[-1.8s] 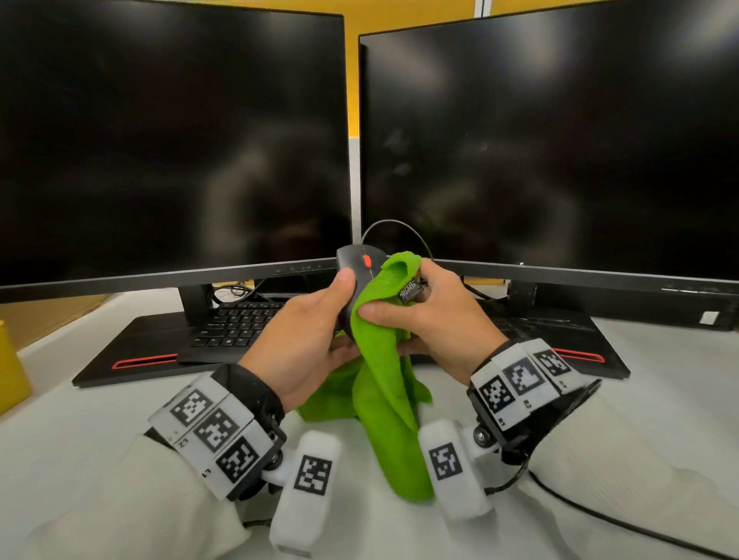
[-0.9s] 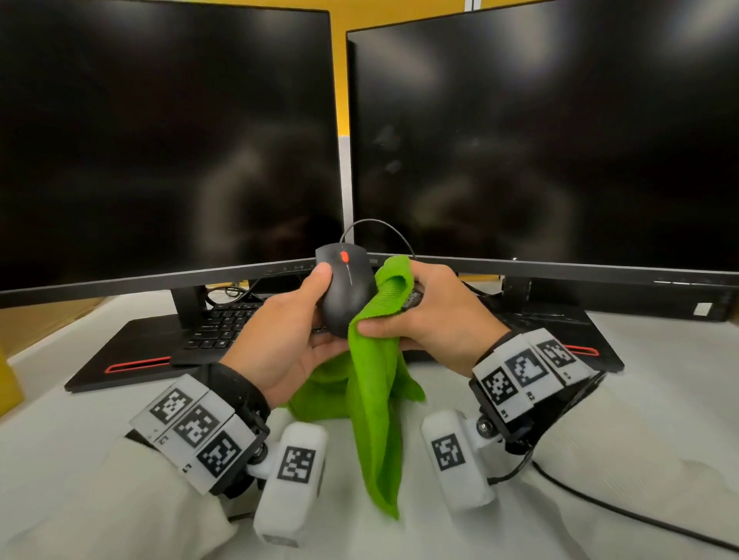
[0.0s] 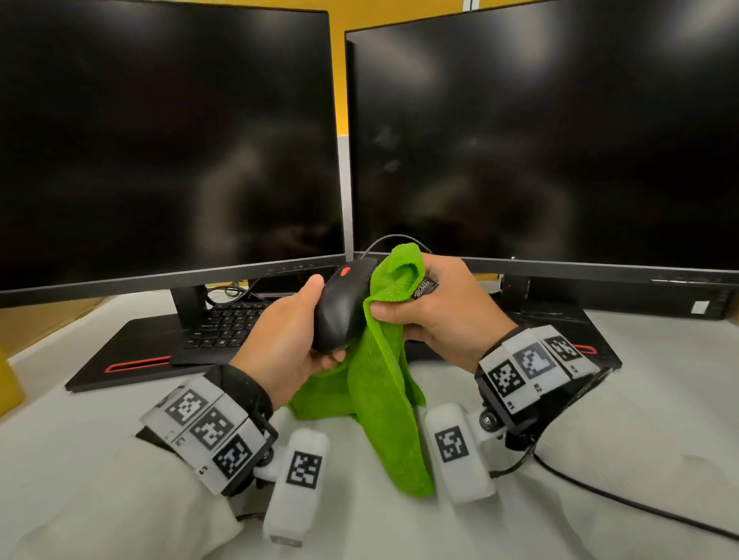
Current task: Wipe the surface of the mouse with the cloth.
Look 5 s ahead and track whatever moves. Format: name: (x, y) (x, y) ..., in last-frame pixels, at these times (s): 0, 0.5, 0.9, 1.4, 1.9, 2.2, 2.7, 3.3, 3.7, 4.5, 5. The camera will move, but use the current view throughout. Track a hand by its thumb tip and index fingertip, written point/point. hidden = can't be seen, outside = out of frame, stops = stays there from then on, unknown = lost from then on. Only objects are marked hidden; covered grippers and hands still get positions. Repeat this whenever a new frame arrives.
black wired mouse: (343, 304) (359, 289) (366, 293) (362, 292) (368, 306) (359, 301) (360, 317) (347, 286) (341, 278) (331, 279) (341, 275)
green cloth: (379, 367) (382, 360) (384, 350) (385, 355) (394, 361) (387, 356) (390, 362) (377, 360) (376, 350) (381, 350) (371, 365)
left hand: (321, 274)/(346, 302) (369, 313)/(361, 280) (381, 331)/(371, 282) (379, 333)/(363, 276) (393, 356)/(379, 286) (378, 354)/(364, 275) (377, 370)/(379, 282) (362, 322)/(342, 264) (327, 259)/(347, 287) (317, 262)/(350, 295) (332, 266)/(359, 294)
right hand: (370, 311)/(372, 286) (381, 296)/(390, 270) (398, 269)/(397, 261) (383, 292)/(383, 273) (398, 271)/(399, 268) (382, 285)/(384, 278) (383, 279)/(393, 289) (399, 280)/(392, 285) (388, 301)/(379, 275) (394, 269)/(381, 266) (362, 310)/(365, 284)

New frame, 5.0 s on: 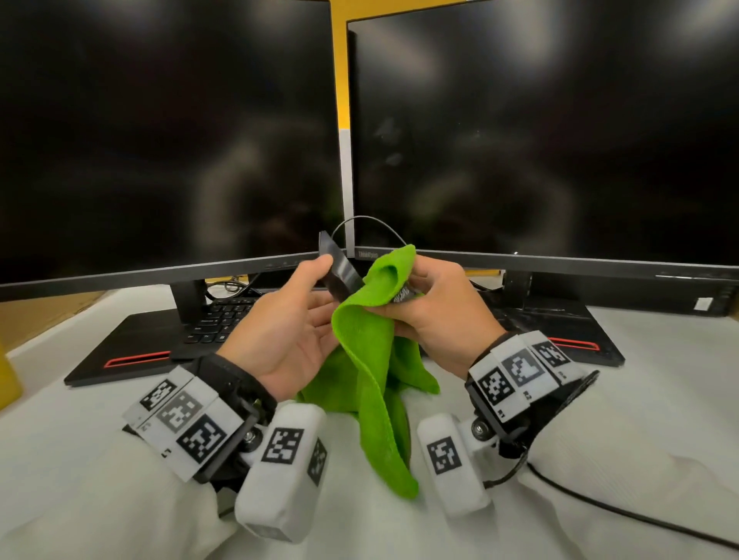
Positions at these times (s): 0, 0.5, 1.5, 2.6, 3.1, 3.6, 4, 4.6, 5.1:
black wired mouse: (342, 270) (344, 270) (335, 292) (330, 302) (327, 301) (331, 303) (338, 278) (335, 287) (340, 284)
green cloth: (372, 360) (368, 360) (384, 351) (376, 360) (371, 364) (376, 366) (383, 346) (381, 357) (382, 369)
left hand: (333, 260)/(360, 289) (336, 264)/(364, 296) (325, 264)/(346, 280) (321, 265)/(345, 281) (322, 269)/(346, 280) (327, 269)/(347, 291) (318, 251)/(351, 264) (320, 259)/(367, 273) (320, 257)/(360, 271)
right hand: (363, 305)/(366, 279) (363, 311)/(368, 283) (382, 280)/(376, 274) (372, 291)/(376, 312) (365, 291)/(377, 316) (363, 291)/(355, 312) (414, 271)/(389, 259) (367, 288)/(357, 256) (362, 300)/(359, 298)

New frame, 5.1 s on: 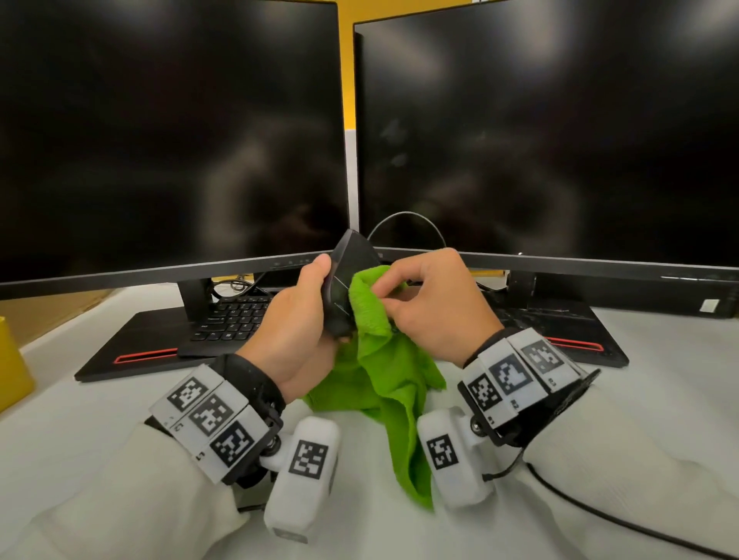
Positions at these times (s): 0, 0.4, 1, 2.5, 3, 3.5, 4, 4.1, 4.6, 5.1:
black wired mouse: (345, 283) (344, 261) (352, 282) (351, 254) (353, 273) (342, 273) (348, 274) (350, 276) (347, 284) (348, 285)
green cloth: (386, 367) (379, 374) (393, 378) (388, 369) (401, 371) (406, 373) (404, 371) (406, 374) (409, 380) (408, 381)
left hand: (325, 256)/(364, 271) (324, 259)/(364, 282) (332, 255)/(370, 273) (327, 258)/(374, 269) (330, 243)/(349, 236) (310, 251)/(335, 259) (316, 249)/(355, 266) (319, 251)/(359, 267) (326, 255)/(356, 274) (327, 255)/(354, 277)
right hand: (366, 299)/(364, 297) (333, 306)/(334, 303) (364, 298)/(369, 304) (344, 290)/(367, 278) (386, 284)/(397, 288) (403, 281)/(425, 288) (382, 292)/(391, 246) (376, 285)/(381, 278) (374, 317)/(379, 298) (375, 309)/(381, 308)

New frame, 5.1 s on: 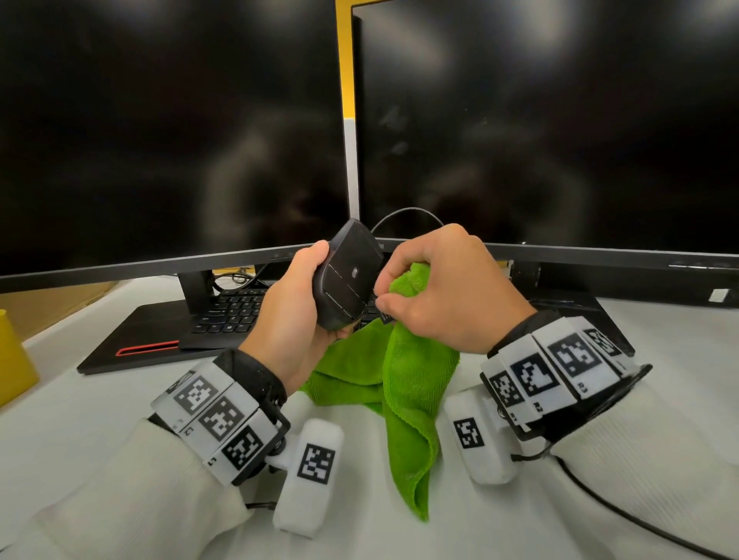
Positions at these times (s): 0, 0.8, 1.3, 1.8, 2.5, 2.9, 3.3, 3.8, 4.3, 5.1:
black wired mouse: (348, 275) (354, 277) (356, 279) (359, 282) (354, 280) (356, 279) (359, 282) (359, 278) (351, 279) (354, 293)
green cloth: (409, 372) (403, 378) (404, 378) (403, 379) (408, 361) (410, 361) (411, 366) (412, 365) (393, 370) (393, 378)
left hand: (325, 245)/(353, 266) (336, 245)/(356, 266) (337, 246)/(359, 268) (342, 248)/(361, 268) (332, 247)/(374, 261) (335, 243)/(377, 260) (345, 245)/(378, 263) (347, 242)/(370, 259) (337, 245)/(369, 260) (348, 242)/(358, 251)
right hand: (374, 299)/(380, 298) (369, 312)/(394, 284) (372, 311)/(400, 286) (373, 315)/(404, 289) (387, 253)/(397, 257) (384, 261)/(396, 263) (386, 273)/(386, 274) (414, 279)/(395, 258) (376, 263)/(385, 257) (356, 285)/(353, 277)

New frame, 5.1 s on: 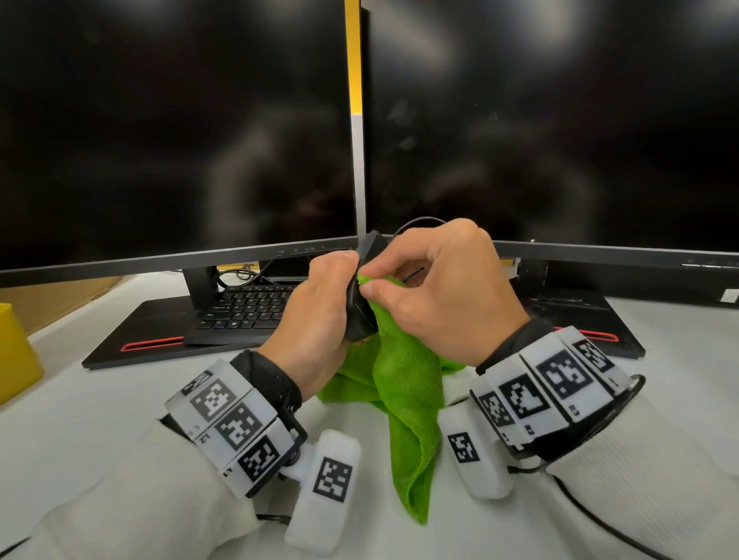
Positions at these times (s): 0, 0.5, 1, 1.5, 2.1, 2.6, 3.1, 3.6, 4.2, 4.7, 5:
black wired mouse: (361, 290) (361, 282) (350, 280) (361, 289) (360, 292) (363, 293) (366, 300) stops
left hand: (356, 239)/(366, 248) (353, 248)/(364, 252) (337, 247)/(350, 241) (355, 248)/(363, 247) (351, 256)/(365, 255) (358, 254)/(391, 263) (357, 262)/(380, 257) (364, 272)/(386, 261) (360, 273)/(385, 259) (362, 269)/(392, 263) (364, 273)/(394, 259)
right hand: (364, 282)/(362, 273) (367, 275)/(371, 270) (360, 287)/(354, 296) (367, 271)/(355, 269) (365, 282)/(353, 280) (368, 279)/(356, 284) (369, 281)/(358, 287) (368, 280)/(354, 279) (363, 283)/(351, 280) (366, 276)/(351, 273) (368, 278)/(356, 274)

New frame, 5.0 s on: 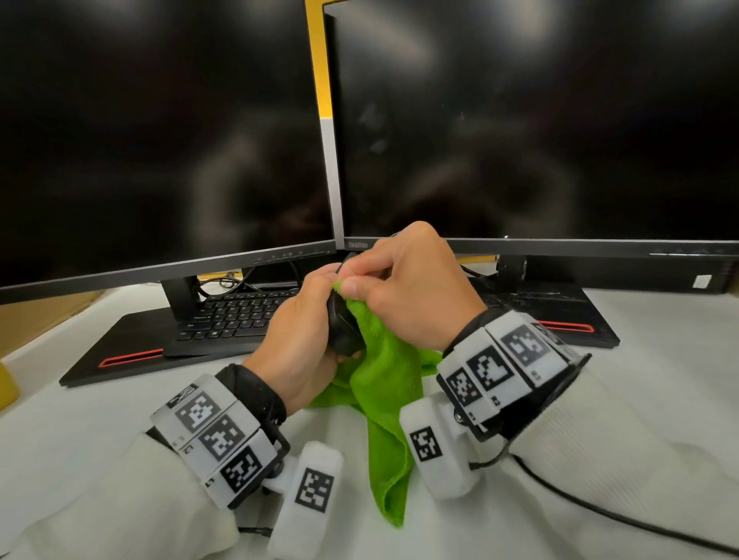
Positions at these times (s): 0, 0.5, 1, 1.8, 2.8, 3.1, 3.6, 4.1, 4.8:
black wired mouse: (341, 308) (332, 294) (340, 303) (335, 300) (328, 289) (332, 287) (330, 280) (328, 277) (335, 285)
left hand: (337, 277)/(367, 262) (331, 264)/(359, 266) (336, 267)/(369, 275) (327, 271)/(359, 280) (316, 269)/(343, 277) (319, 265)/(349, 270) (313, 257)/(344, 261) (309, 253)/(337, 256) (315, 259)/(337, 251)
right hand: (340, 282)/(327, 279) (335, 308)/(322, 314) (342, 287)/(332, 291) (344, 288)/(330, 293) (343, 313)/(334, 322) (361, 294)/(352, 294) (353, 295)/(348, 296) (352, 311)/(348, 320) (341, 303)/(335, 312)

